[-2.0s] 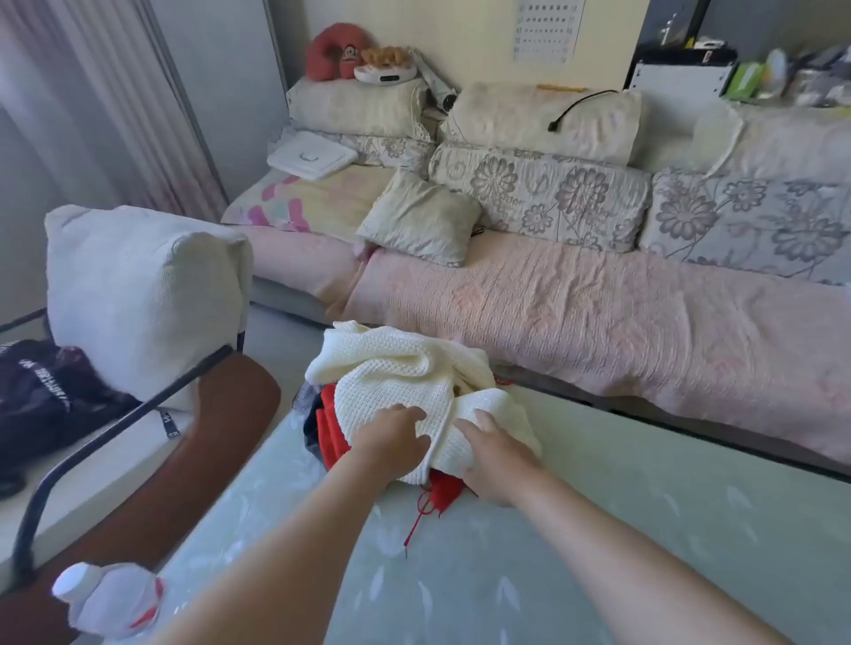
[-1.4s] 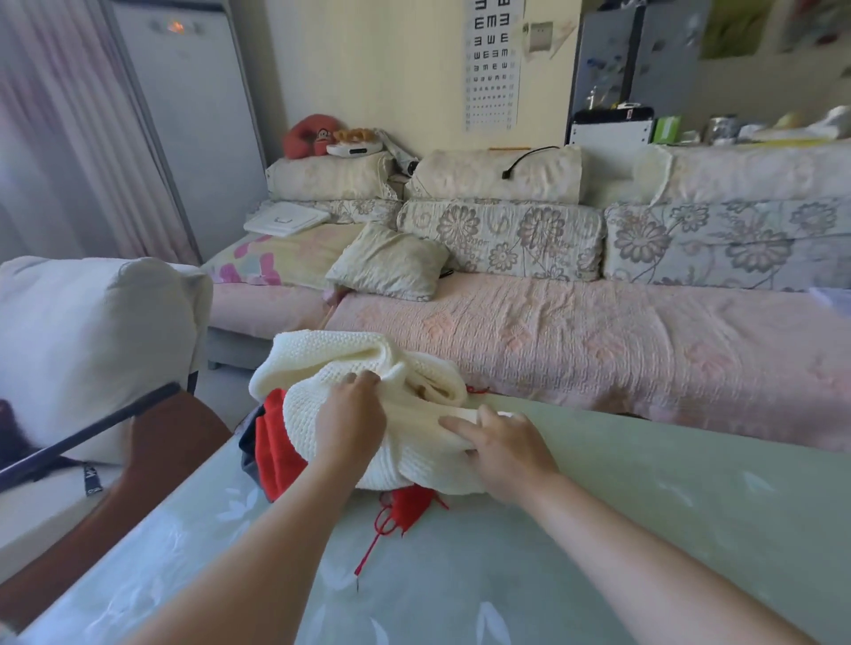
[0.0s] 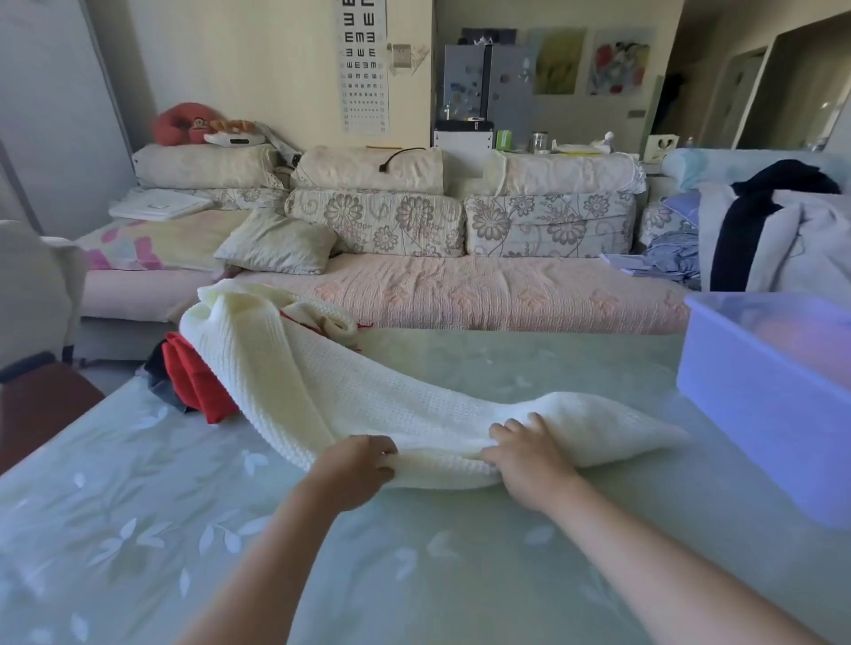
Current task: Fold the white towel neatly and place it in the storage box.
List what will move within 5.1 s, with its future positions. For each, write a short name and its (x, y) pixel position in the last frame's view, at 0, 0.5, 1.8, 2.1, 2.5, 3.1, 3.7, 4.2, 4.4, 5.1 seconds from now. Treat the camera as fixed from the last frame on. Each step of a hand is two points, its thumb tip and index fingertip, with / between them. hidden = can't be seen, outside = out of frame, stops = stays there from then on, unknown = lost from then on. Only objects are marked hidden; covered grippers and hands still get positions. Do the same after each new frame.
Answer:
white knitted towel: (399, 419) (438, 425) (346, 441) (352, 448) (410, 444) (439, 474) (426, 460) (427, 461) (417, 464) (418, 502)
left hand: (392, 466)/(395, 455) (441, 498)/(474, 462) (234, 378)/(239, 348) (236, 405)/(234, 365) (319, 346)/(293, 313) (240, 406)/(278, 391) (337, 488)/(346, 442) (353, 455)/(383, 426) (356, 429)/(356, 441) (386, 484)/(391, 466)
right hand: (533, 494)/(513, 487) (484, 486)/(473, 444) (258, 390)/(259, 317) (306, 368)/(297, 370) (361, 437)/(349, 445) (339, 484)/(334, 422) (457, 454)/(473, 425) (406, 506)/(417, 485) (424, 497)/(429, 483) (439, 477)/(428, 474)

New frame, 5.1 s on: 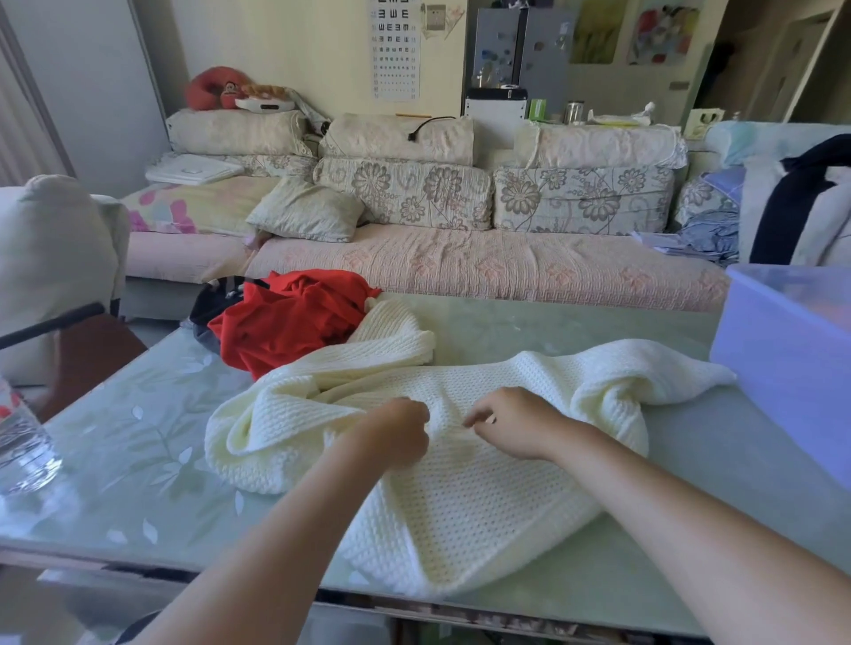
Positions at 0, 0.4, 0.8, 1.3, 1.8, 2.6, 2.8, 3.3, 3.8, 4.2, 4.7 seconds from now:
white knitted towel: (452, 446) (446, 423) (431, 420) (434, 410) (483, 420) (504, 431) (496, 430) (462, 436) (439, 446) (440, 427) (435, 431)
left hand: (423, 426)/(426, 412) (436, 430)/(400, 383) (479, 394)/(479, 383) (571, 411)/(585, 412) (565, 455)/(580, 462) (624, 456)/(605, 422) (618, 456)/(604, 429) (386, 361)/(408, 351) (315, 345)/(322, 338) (222, 311)/(213, 290) (319, 380)/(340, 358)
right hand: (473, 424)/(461, 422) (460, 411)/(498, 382) (558, 372)/(539, 379) (621, 424)/(612, 424) (660, 430)/(648, 417) (729, 458)/(717, 442) (640, 431)/(618, 395) (492, 362)/(472, 350) (388, 380)/(385, 364) (446, 340)/(455, 336) (379, 364)/(378, 363)

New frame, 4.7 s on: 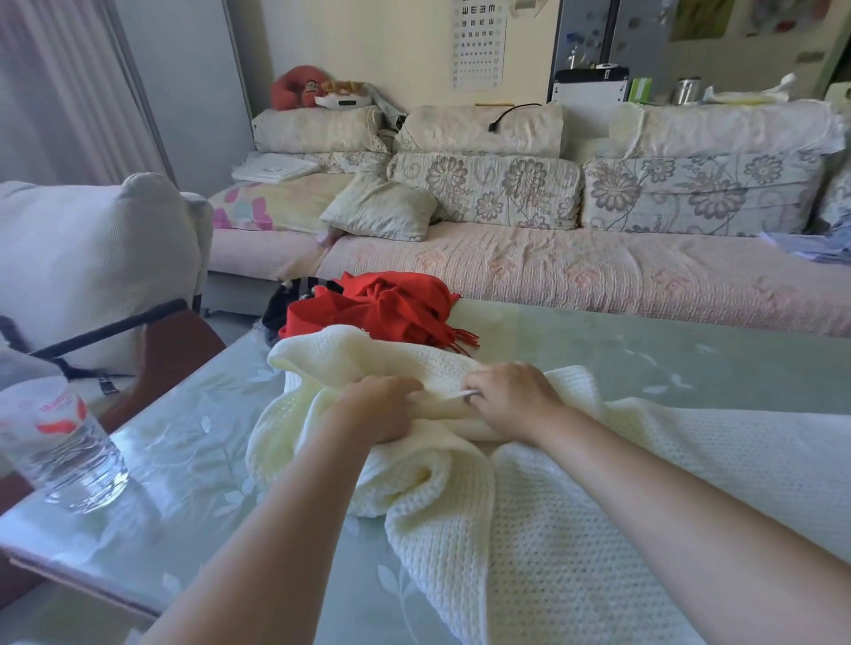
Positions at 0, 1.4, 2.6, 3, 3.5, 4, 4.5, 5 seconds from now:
white knitted towel: (539, 485) (515, 491) (532, 478) (569, 489) (574, 508) (557, 502) (695, 527) (687, 523)
left hand: (398, 408)/(421, 380) (408, 386)/(415, 375) (480, 454)/(466, 377) (564, 450)/(559, 427) (537, 527)/(526, 476) (744, 527)/(716, 478) outside outside
right hand: (469, 392)/(466, 390) (515, 337)/(517, 356) (586, 411)/(593, 382) (617, 431)/(605, 422) (602, 542)/(604, 465) outside/(839, 492) outside outside

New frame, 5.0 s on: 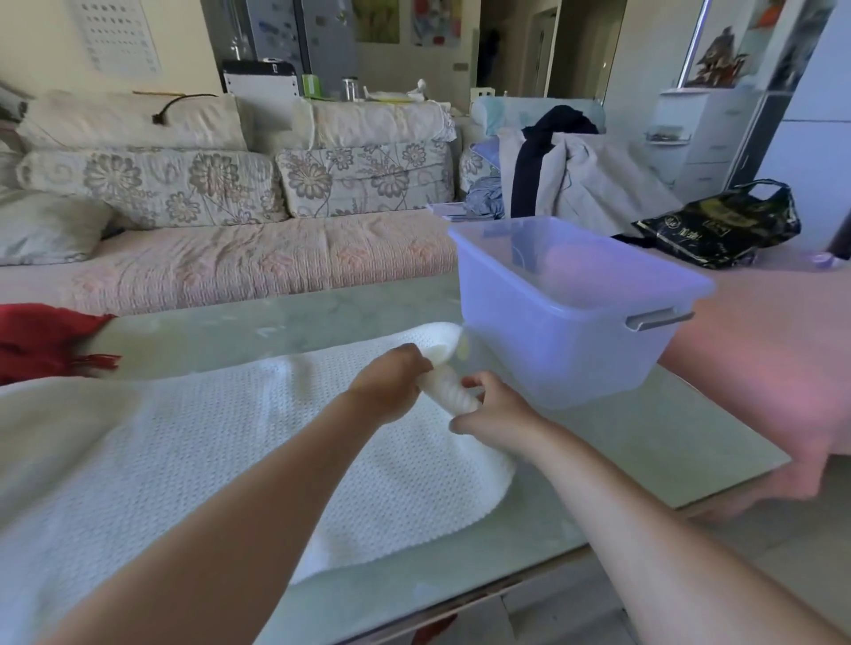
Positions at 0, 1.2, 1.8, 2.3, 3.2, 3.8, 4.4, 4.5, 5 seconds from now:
white knitted towel: (219, 465) (87, 510) (67, 511) (12, 528) outside (6, 522) (182, 478) (212, 467) (254, 481)
left hand: (417, 377)/(430, 382) (163, 403)/(197, 372) (169, 410)/(170, 379) (166, 475)/(163, 460) (35, 576)/(59, 583) (166, 546)/(171, 468) (325, 450)/(317, 402) (361, 442)/(350, 395) (320, 414)/(319, 386)
right hand: (450, 428)/(458, 387) (273, 381)/(270, 356) (260, 394)/(271, 367) (239, 432)/(226, 427) (216, 508)/(216, 519) (250, 487)/(265, 430) (407, 423)/(413, 397) (437, 405)/(444, 396) (360, 411)/(350, 373)

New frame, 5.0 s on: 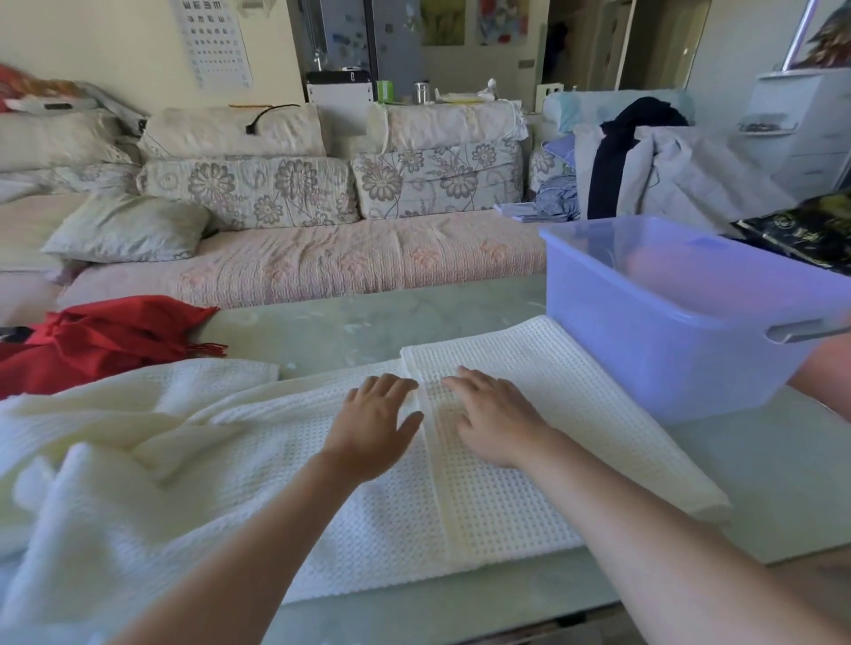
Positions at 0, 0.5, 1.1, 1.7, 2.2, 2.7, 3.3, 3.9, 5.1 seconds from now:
white knitted towel: (359, 472) (357, 467) (356, 453) (338, 444) (304, 447) (293, 452) (292, 459) (269, 464) (266, 458)
left hand: (423, 412)/(417, 384) (325, 379)/(323, 371) (335, 378)/(331, 347) (69, 449)/(58, 404) outside (77, 407)/(125, 367) outside (22, 488)/(79, 442) (93, 445)/(88, 398)
right hand: (458, 411)/(446, 373) (397, 372)/(406, 368) (378, 378)/(390, 354) (175, 478)/(167, 449) (197, 389)/(178, 378) (214, 415)/(224, 412) (217, 398)/(211, 391) (200, 400)/(175, 399) (177, 387)/(194, 334)

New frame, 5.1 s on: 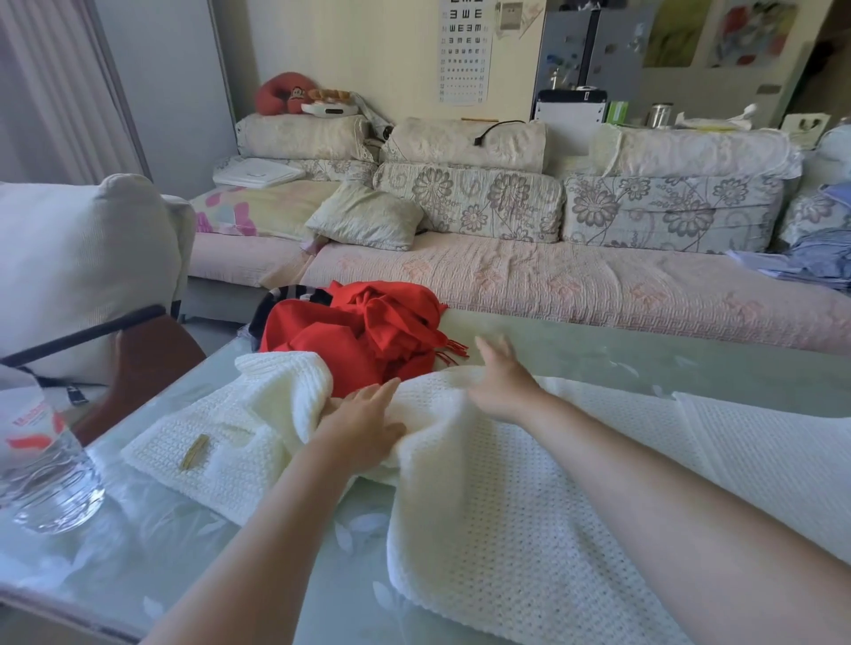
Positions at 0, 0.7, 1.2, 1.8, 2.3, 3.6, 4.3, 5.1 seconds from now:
white knitted towel: (532, 485) (542, 486) (555, 489) (534, 498) (501, 504) (709, 535) (687, 536) (466, 494)
left hand: (401, 420)/(397, 374) (374, 479)/(408, 466) (376, 452)/(370, 462) (410, 497)/(390, 441) (459, 475)/(440, 437) outside (842, 442)/outside (547, 498)/(536, 462)
right hand: (465, 385)/(479, 336) (405, 549)/(411, 485) (483, 483)/(475, 499) (451, 509)/(466, 439) (509, 480)/(507, 442) outside outside (652, 517)/(630, 480)

